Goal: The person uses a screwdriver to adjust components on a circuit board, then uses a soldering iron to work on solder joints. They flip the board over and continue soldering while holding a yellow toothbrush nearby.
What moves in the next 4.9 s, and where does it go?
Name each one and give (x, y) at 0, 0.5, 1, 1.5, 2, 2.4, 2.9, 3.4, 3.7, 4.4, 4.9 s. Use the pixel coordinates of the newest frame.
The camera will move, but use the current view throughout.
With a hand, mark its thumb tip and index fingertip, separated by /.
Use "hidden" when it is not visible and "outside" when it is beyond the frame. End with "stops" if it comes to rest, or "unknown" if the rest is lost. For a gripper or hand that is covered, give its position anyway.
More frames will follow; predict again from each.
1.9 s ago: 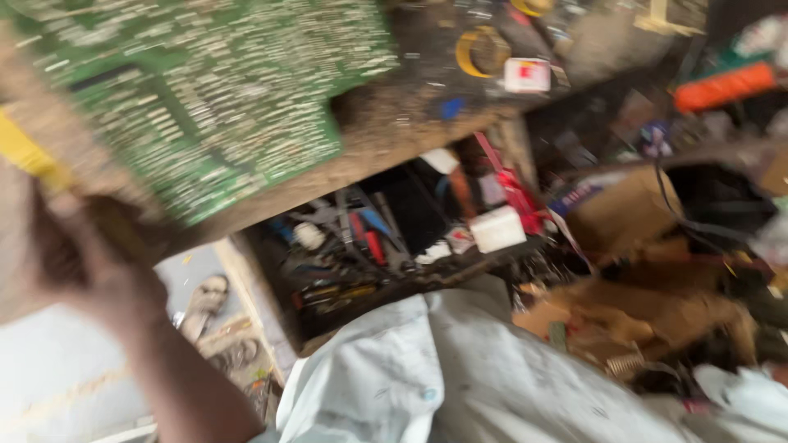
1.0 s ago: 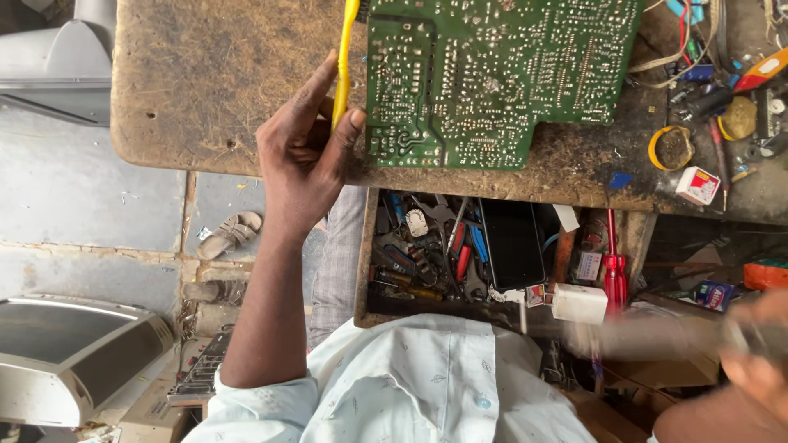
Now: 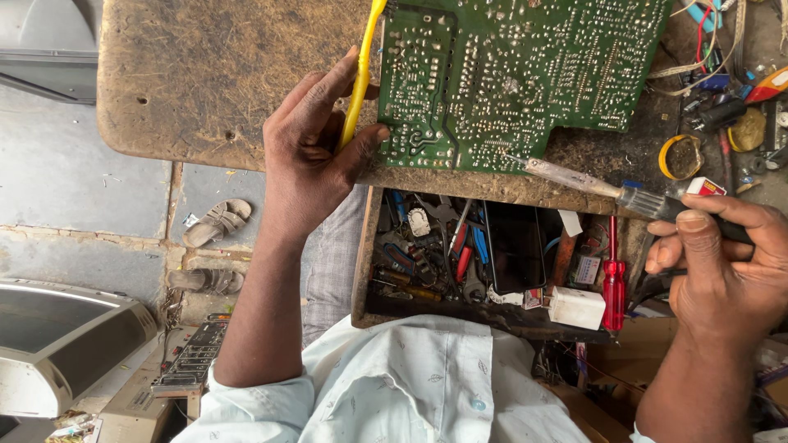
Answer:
yellow toothbrush: (363, 70) (363, 72) (364, 74) (364, 75) (352, 73) (462, 148) (478, 164) (479, 162) (440, 160) (370, 101) (369, 103)
soldering iron: (630, 198) (625, 196) (637, 168) (638, 157) (631, 160) (622, 167) (613, 181) (726, 184) (655, 200) (613, 195) (614, 191)
left hand: (383, 128)/(356, 53) (383, 129)/(357, 55) (383, 130)/(358, 59) (383, 129)/(357, 58) (365, 118)/(342, 65) (441, 206)/(444, 149) (438, 247)/(458, 176) (451, 251)/(468, 219) (432, 205)/(436, 163) (398, 153)/(362, 87) (396, 154)/(363, 92)
right hand: (690, 212)/(694, 213) (676, 216)/(698, 204) (701, 179)/(707, 163) (702, 158)/(706, 146) (686, 158)/(693, 147) (672, 166)/(681, 154) (689, 190)/(686, 180) (775, 239)/(763, 233) (717, 219)/(714, 218) (665, 201)/(662, 200) (668, 200)/(667, 202)

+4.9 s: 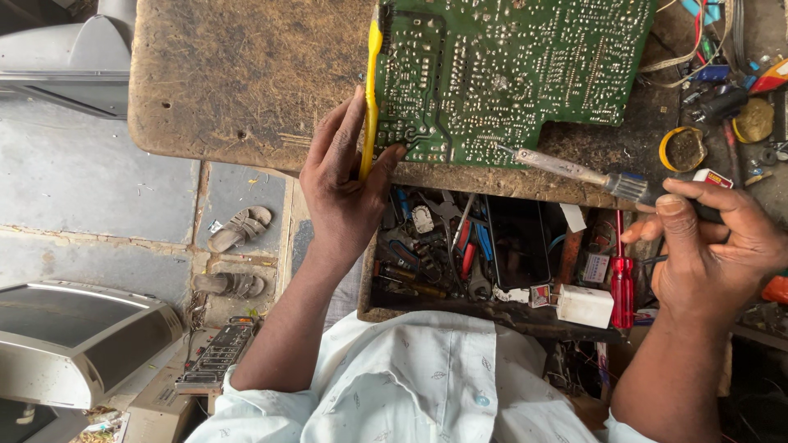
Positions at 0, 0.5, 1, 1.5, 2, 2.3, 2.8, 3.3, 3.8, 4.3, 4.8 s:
yellow toothbrush: (371, 98) (375, 101) (378, 110) (475, 149) (454, 150) (505, 239) (354, 100) (364, 96) (371, 101) (457, 146) (474, 176)
soldering iron: (614, 183) (627, 162) (620, 163) (610, 167) (767, 142) (717, 183) (616, 194) (608, 187) (609, 188) (595, 189) (673, 195)
left hand: (398, 147)/(364, 88) (400, 151)/(366, 90) (393, 149)/(369, 102) (446, 225)/(462, 155) (451, 232)/(467, 177) (441, 241)/(464, 177) (375, 139)/(341, 92) (378, 138)/(350, 89) (382, 141)/(357, 93) (440, 207)/(438, 149) (456, 240)/(461, 175)
right hand: (669, 191)/(668, 193) (680, 161)/(691, 157) (670, 163)/(679, 151) (652, 167)/(658, 164) outside/(773, 233) (763, 240)/(759, 233) (669, 205)/(664, 209) (653, 196)/(655, 197) (647, 197)/(654, 192) (637, 206)/(640, 200) (711, 230)/(706, 225)

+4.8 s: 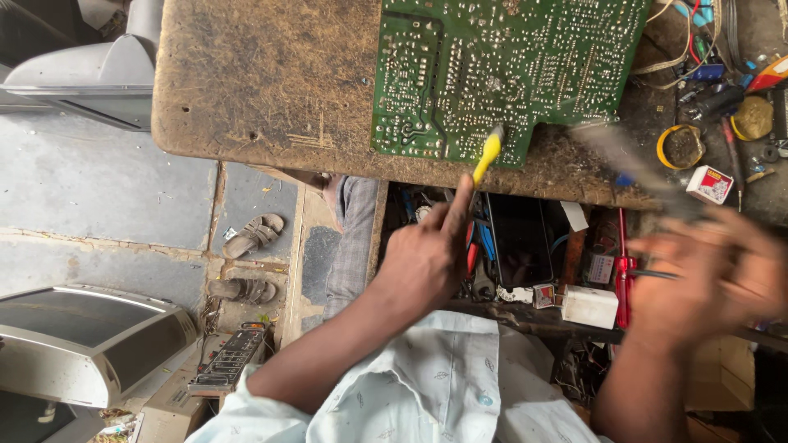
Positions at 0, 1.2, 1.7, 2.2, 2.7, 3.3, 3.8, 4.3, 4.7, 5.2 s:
yellow toothbrush: (477, 177) (372, 86) (392, 98) (391, 97) (389, 97) (403, 135) (474, 157) (460, 151) (490, 225) (361, 64)
soldering iron: (671, 194) (607, 197) (622, 172) (631, 130) (623, 143) (615, 149) (612, 158) (659, 177) (694, 191) (589, 226)
left hand: (459, 239)/(463, 176) (413, 152)/(360, 79) (416, 168)/(381, 91) (412, 163)/(380, 93) (412, 163)/(375, 93) (404, 179)/(388, 137) (452, 226)/(457, 161) (444, 228)/(458, 160) (459, 256)/(476, 226) (393, 101)/(348, 48)
right hand: (710, 228)/(705, 223) (655, 206)/(651, 210) (681, 176)/(682, 177) (697, 125)/(705, 114) (682, 141)/(690, 126) (667, 144)/(677, 133) (661, 155)/(675, 140) outside (752, 235)/(745, 230) (626, 256)/(631, 244)

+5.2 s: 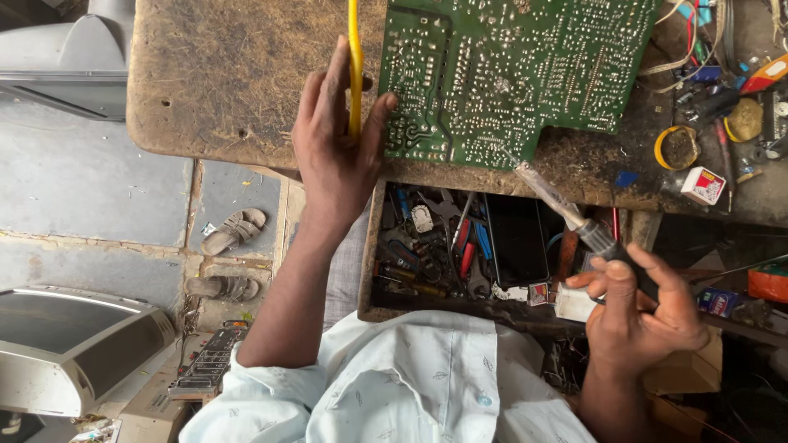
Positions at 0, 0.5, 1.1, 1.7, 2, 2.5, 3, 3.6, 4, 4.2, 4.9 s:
yellow toothbrush: (356, 59) (369, 65) (385, 71) (384, 67) (385, 66) (404, 109) (471, 163) (469, 157) (421, 128) (406, 106) (369, 66)
soldering iron: (585, 229) (575, 229) (550, 239) (536, 241) (527, 240) (529, 237) (524, 237) (629, 257) (595, 228) (592, 231) (563, 230)
left hand: (389, 98)/(342, 41) (395, 110)/(361, 48) (400, 121)/(382, 58) (396, 125)/(382, 61) (396, 123)/(380, 61) (393, 159)/(390, 112) (442, 234)/(454, 168) (451, 244)/(482, 203) (422, 170)/(397, 109) (400, 151)/(373, 95) (392, 112)/(363, 55)
right hand: (621, 259)/(626, 247) (603, 261)/(612, 247) (562, 270)/(578, 256) (540, 270)/(557, 255) (525, 266)/(543, 253) (530, 266)/(552, 254) (524, 265)/(545, 256) (635, 296)/(638, 278) (622, 263)/(621, 242) (619, 261)/(617, 243) (585, 257)/(591, 240)

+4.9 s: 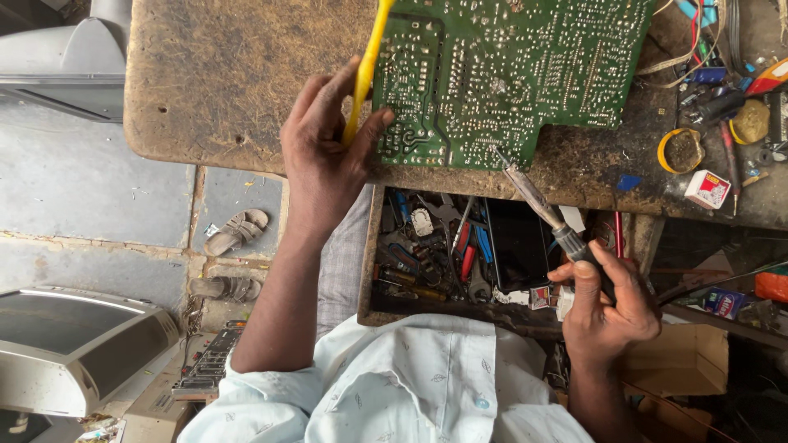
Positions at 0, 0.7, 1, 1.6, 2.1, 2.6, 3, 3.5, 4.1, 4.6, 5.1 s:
yellow toothbrush: (366, 71) (380, 71) (380, 70) (404, 113) (473, 156) (461, 161) (519, 280) (350, 83) (370, 80) (374, 83) (456, 141)
soldering iron: (564, 233) (529, 239) (546, 231) (546, 228) (541, 230) (685, 258) (602, 237) (554, 234) (537, 235) (543, 232) (544, 231)
left hand: (389, 116)/(360, 60) (389, 123)/(372, 65) (387, 125)/(371, 66) (392, 169)/(376, 121) (444, 221)/(456, 160) (444, 224)/(445, 168) (483, 303)/(509, 298) (377, 131)/(339, 81) (386, 136)/(369, 73) (384, 134)/(370, 70) (440, 201)/(438, 142)
right hand: (586, 260)/(592, 242) (532, 266)/(554, 256) (549, 259)/(572, 245) (551, 255)/(575, 243) (545, 256)/(568, 243) (678, 300)/(682, 289) (619, 271)/(626, 259) (571, 262)/(584, 249) (543, 258)/(563, 249) (547, 258)/(566, 247) (549, 256)/(569, 245)

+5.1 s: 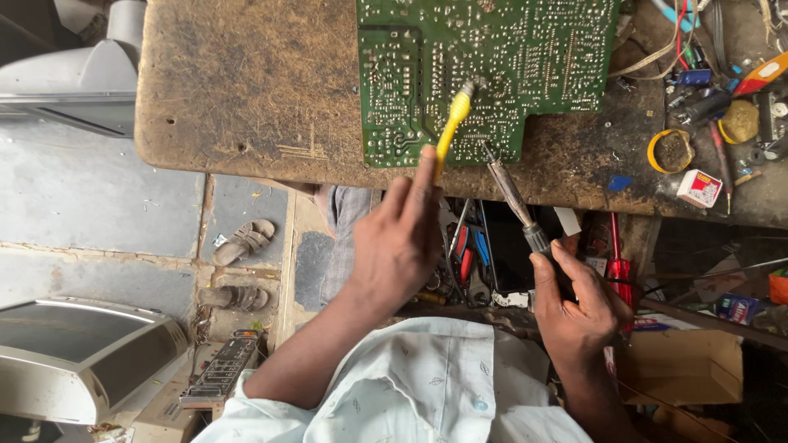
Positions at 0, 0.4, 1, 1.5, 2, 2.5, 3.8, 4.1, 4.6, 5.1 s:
yellow toothbrush: (443, 145) (463, 167) (456, 161) (333, 96) (346, 90) (356, 91) (448, 151) (463, 166) (448, 145) (337, 80)
soldering iron: (533, 231) (529, 232) (615, 247) (548, 239) (540, 235) (532, 233) (546, 222) (544, 223) (642, 235) (597, 225)
left hand: (431, 203)/(424, 146) (447, 240)/(450, 171) (438, 261)/(455, 209) (362, 143)/(330, 98) (375, 145)/(340, 83) (371, 149)/(353, 84) (429, 212)/(431, 151) (440, 234)/(447, 166) (423, 220)/(424, 163) (365, 113)/(325, 54)
right hand: (539, 255)/(558, 244) (535, 259)/(554, 247) (622, 285)/(630, 276) (567, 265)/(577, 253) (556, 259)/(567, 246) (539, 256)/(558, 249) (558, 243)/(574, 236) (561, 246)/(572, 234) (651, 273)/(658, 261) (616, 244)/(631, 236)

